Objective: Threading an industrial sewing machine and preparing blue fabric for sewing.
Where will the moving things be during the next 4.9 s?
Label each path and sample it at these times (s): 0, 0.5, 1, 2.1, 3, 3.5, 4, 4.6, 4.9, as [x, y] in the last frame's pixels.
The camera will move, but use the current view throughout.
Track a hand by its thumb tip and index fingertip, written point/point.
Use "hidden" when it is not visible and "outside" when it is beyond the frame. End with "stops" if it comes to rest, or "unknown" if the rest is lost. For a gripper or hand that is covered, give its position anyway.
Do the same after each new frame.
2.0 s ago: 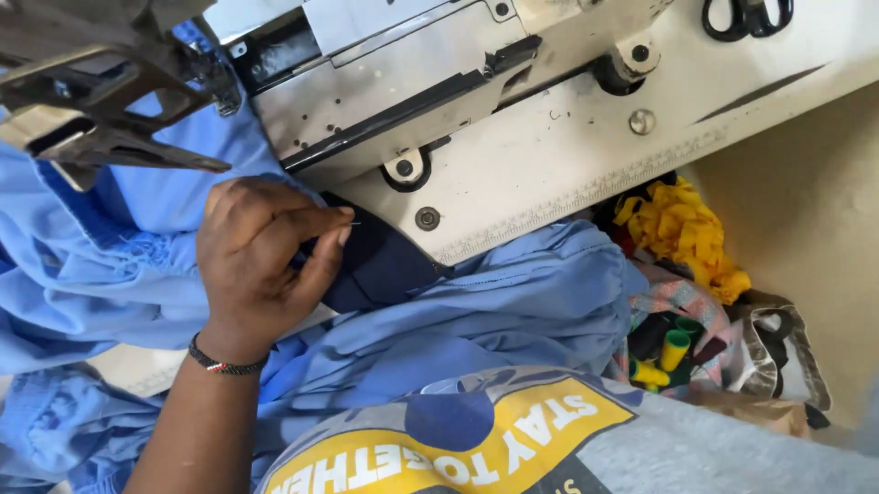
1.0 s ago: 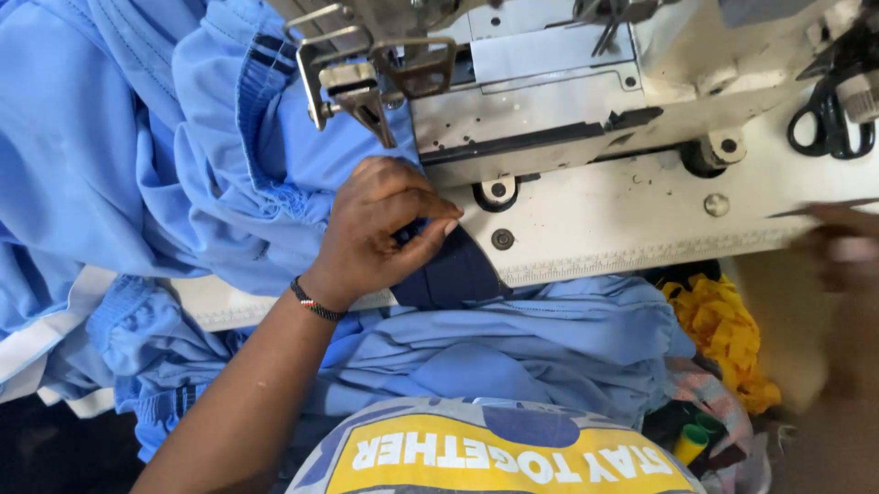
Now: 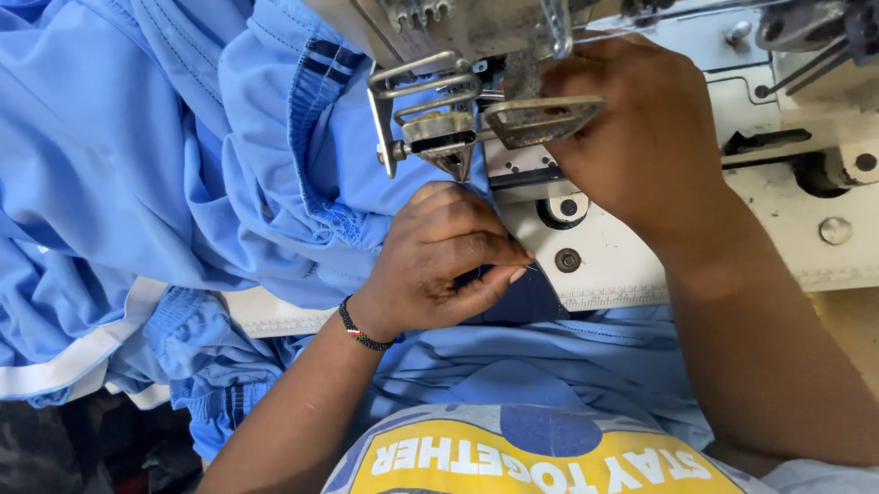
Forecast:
right hand: [541, 117]/[538, 92] [560, 120]/[545, 93] [539, 127]/[562, 123] [515, 126]/[535, 100] [509, 123]/[525, 97] [508, 122]/[527, 97] [509, 117]/[525, 102] [486, 119]/[524, 94] [494, 116]/[540, 97]

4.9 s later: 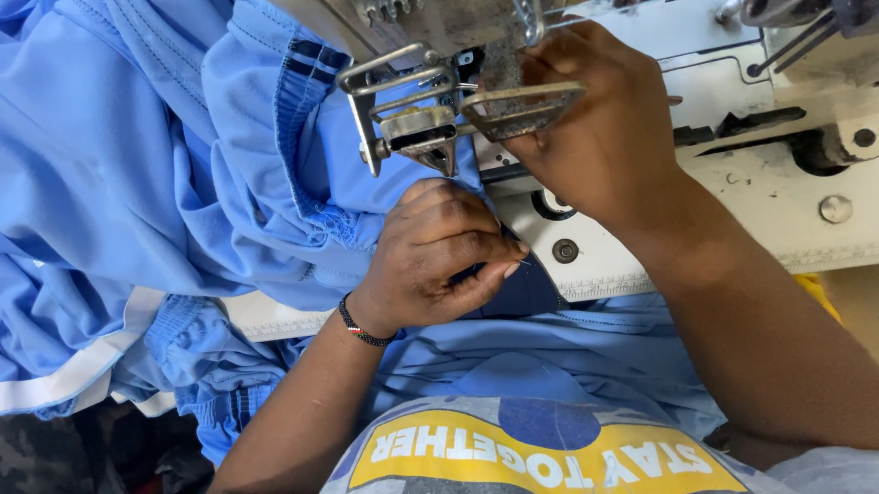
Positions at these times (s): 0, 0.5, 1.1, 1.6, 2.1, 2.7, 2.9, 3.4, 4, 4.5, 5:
metal tweezers: [577, 96] [578, 97] [578, 98] [576, 100] [569, 99] [560, 101] [556, 100] [542, 113] [553, 88] [550, 64] hidden
right hand: [483, 107]/[528, 86] [487, 106]/[527, 88] [482, 112]/[518, 82] [472, 108]/[508, 89] [474, 107]/[514, 85] [461, 96]/[503, 85] [477, 107]/[478, 87] [545, 97]/[546, 103] [572, 104]/[540, 85] [575, 66]/[521, 48] [565, 99]/[565, 91]

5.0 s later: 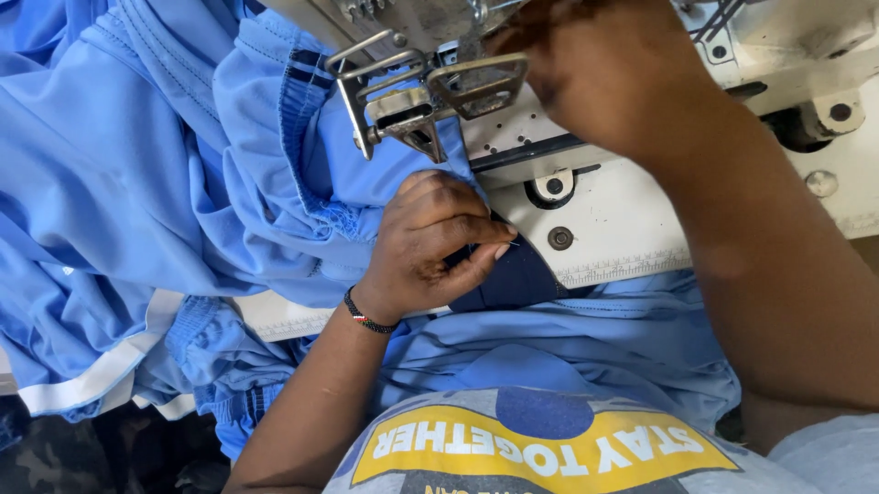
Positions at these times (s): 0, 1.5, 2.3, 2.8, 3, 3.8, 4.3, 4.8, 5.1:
metal tweezers: hidden [534, 32] [551, 50] [559, 67] [554, 65] [546, 70] [553, 76] [538, 46] [536, 47]
right hand: [548, 89]/[549, 83] [559, 58]/[552, 52] [552, 66]/[518, 38] [540, 61]/[516, 43] [542, 66]/[510, 45] [524, 61]/[493, 45] [530, 78]/[511, 58] [550, 79]/[518, 51] [548, 76]/[526, 58]

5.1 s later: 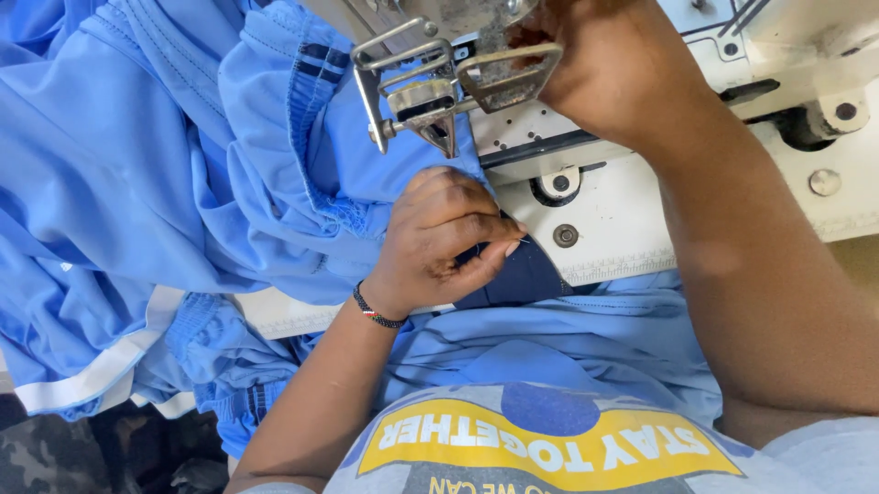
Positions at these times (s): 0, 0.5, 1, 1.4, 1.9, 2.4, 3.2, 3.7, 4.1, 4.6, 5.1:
metal tweezers: [541, 44] [546, 49] hidden hidden hidden hidden hidden [553, 69] [557, 62] [550, 67] [559, 66]
right hand: [553, 73]/[530, 55] [545, 79]/[529, 51] [538, 83]/[516, 49] [547, 76]/[526, 51] [517, 79]/[518, 57] [521, 81]/[515, 54] [546, 12]/[524, 3] [519, 98]/[523, 60] [535, 85]/[513, 31] [508, 92]/[520, 44] [507, 77]/[515, 67]

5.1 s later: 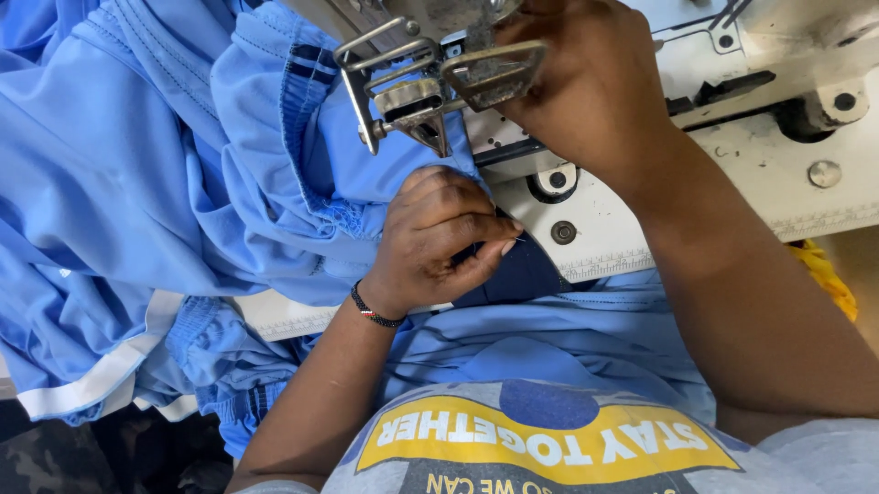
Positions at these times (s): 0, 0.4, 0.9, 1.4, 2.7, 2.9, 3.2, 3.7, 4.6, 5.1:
metal tweezers: [552, 60] [557, 68] [548, 74] [539, 74] [548, 75] [550, 76] [552, 76] [549, 77] [539, 84] [537, 86]
right hand: [500, 73]/[508, 62] [493, 79]/[501, 61] [511, 70]/[502, 48] [502, 84]/[500, 60] [492, 93]/[491, 58] [495, 91]/[496, 64] [499, 98]/[494, 63] [475, 89]/[498, 45] [478, 86]/[469, 68] [497, 96]/[476, 71]

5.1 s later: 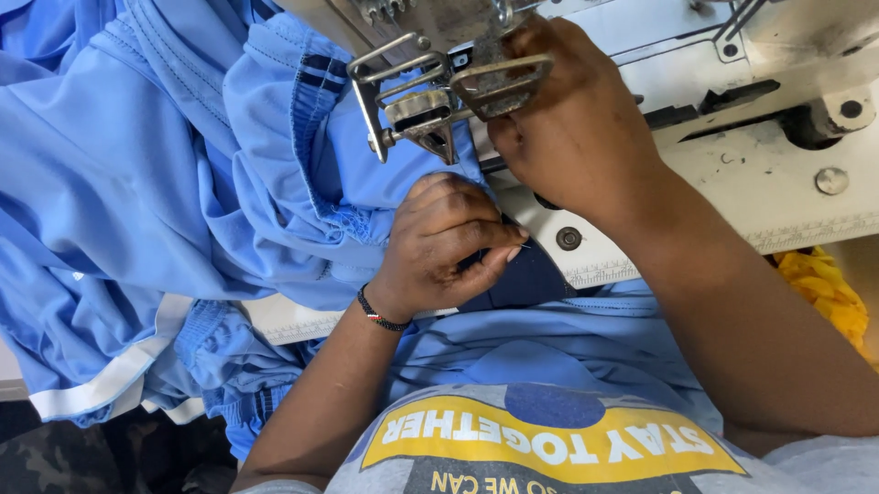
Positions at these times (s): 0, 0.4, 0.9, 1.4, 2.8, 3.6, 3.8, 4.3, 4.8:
metal tweezers: [544, 93] hidden hidden hidden hidden hidden hidden [528, 69] [544, 139]
right hand: [505, 103]/[484, 78] [481, 85]/[466, 76] [508, 96]/[498, 76] [499, 83]/[483, 68] [508, 87]/[494, 73] [506, 89]/[490, 74] [504, 87]/[488, 76] [566, 94]/[555, 112] [561, 154]/[556, 132]

